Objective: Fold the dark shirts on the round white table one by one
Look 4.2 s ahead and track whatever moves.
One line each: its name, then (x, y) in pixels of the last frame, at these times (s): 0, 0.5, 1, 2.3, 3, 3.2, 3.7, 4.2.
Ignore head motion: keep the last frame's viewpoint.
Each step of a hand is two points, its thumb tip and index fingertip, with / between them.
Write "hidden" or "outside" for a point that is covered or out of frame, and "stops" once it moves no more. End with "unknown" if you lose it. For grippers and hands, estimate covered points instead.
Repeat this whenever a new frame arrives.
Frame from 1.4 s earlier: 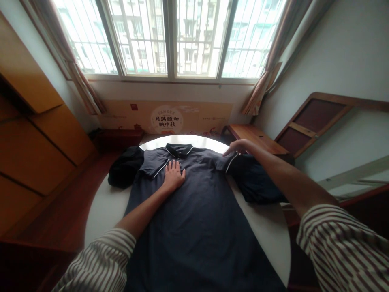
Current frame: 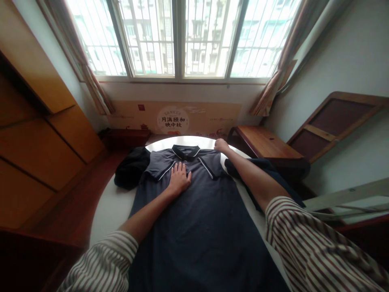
dark gray polo shirt with white trim: (191, 205) (189, 206) (189, 206) (193, 215) (193, 215) (193, 217) stops
left hand: (190, 172)/(185, 165) (169, 149)/(167, 147) (174, 147)/(173, 144) outside outside/(144, 287) outside/(123, 291) outside outside
right hand: (210, 148)/(213, 146) (199, 152)/(201, 150) (202, 155)/(201, 149) outside outside/(255, 269) outside/(273, 275) outside/(284, 284) outside

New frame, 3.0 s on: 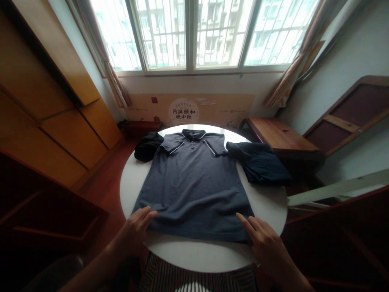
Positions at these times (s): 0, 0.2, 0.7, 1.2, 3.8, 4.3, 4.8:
dark gray polo shirt with white trim: (194, 178) (194, 179) (193, 180) (193, 181) (210, 188) (211, 191) (214, 187)
left hand: (139, 225)/(157, 217) (129, 224)/(144, 216) (118, 227)/(120, 232) (124, 232)/(130, 228) (225, 135)/(225, 131) (207, 133)/(195, 131) (197, 135)/(194, 133)
right hand: (260, 235)/(237, 216) (273, 239)/(251, 219) (281, 248)/(258, 226) (281, 253)/(260, 231) unknown

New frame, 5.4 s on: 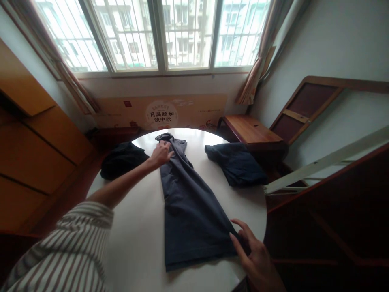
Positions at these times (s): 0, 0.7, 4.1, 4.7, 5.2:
dark gray polo shirt with white trim: (190, 199) (186, 197) (163, 207) (164, 220) (168, 198)
left hand: (173, 154)/(170, 149) (166, 255)/(163, 260) (122, 152)/(118, 154) (137, 173)/(134, 170) (141, 124)/(143, 118)
right hand: (231, 232)/(230, 220) (227, 235)/(225, 223) (210, 155)/(206, 156) (179, 162)/(180, 157) (189, 126)/(189, 120)

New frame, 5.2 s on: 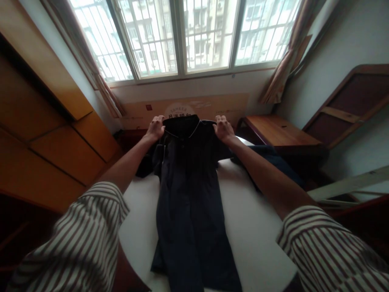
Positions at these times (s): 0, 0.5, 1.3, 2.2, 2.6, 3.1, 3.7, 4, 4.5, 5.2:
dark gray polo shirt with white trim: (190, 199) (193, 192) (197, 198) (195, 201) (199, 195) (201, 190) (197, 198) (198, 192) (196, 195) (194, 199)
left hand: (166, 127)/(168, 121) (178, 216)/(164, 223) (162, 200)/(156, 207) unknown
right hand: (211, 128)/(212, 122) (224, 283)/(216, 252) (260, 258)/(253, 266) (215, 154)/(215, 152) (206, 139)/(207, 134) (253, 253)/(242, 229) (248, 278)/(243, 280) (182, 216)/(177, 201) (169, 286)/(150, 249) (170, 241)/(166, 237)

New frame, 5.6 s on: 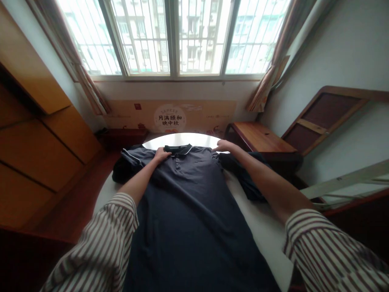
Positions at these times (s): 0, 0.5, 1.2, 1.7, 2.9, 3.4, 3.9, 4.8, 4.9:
left hand: (172, 153)/(169, 152) (167, 150)/(166, 147) (167, 150)/(166, 147) (175, 150)/(171, 149) (187, 212)/(192, 193) outside/(182, 274) unknown
right hand: (208, 152)/(213, 150) (216, 139)/(214, 137) (223, 143)/(222, 142) (208, 154)/(214, 154) (232, 146)/(230, 144) (221, 234)/(221, 220) outside/(229, 290) (203, 145)/(204, 144) (200, 147)/(202, 145)

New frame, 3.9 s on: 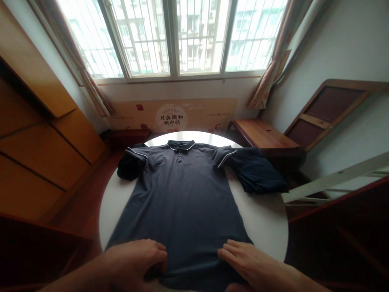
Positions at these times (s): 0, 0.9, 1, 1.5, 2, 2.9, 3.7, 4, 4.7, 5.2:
dark gray polo shirt with white trim: (181, 199) (186, 197) (186, 197) (189, 197) (185, 197) (184, 198) (189, 197) (186, 195) (186, 197) (186, 201)
right hand: (228, 279)/(224, 271) (202, 142)/(203, 141) (200, 144)/(201, 142) (201, 142)/(202, 140) (202, 150)/(197, 144) (196, 149)/(194, 145) (148, 229)/(137, 208) (147, 232)/(137, 211) outside/(159, 290) (277, 283)/(255, 269)

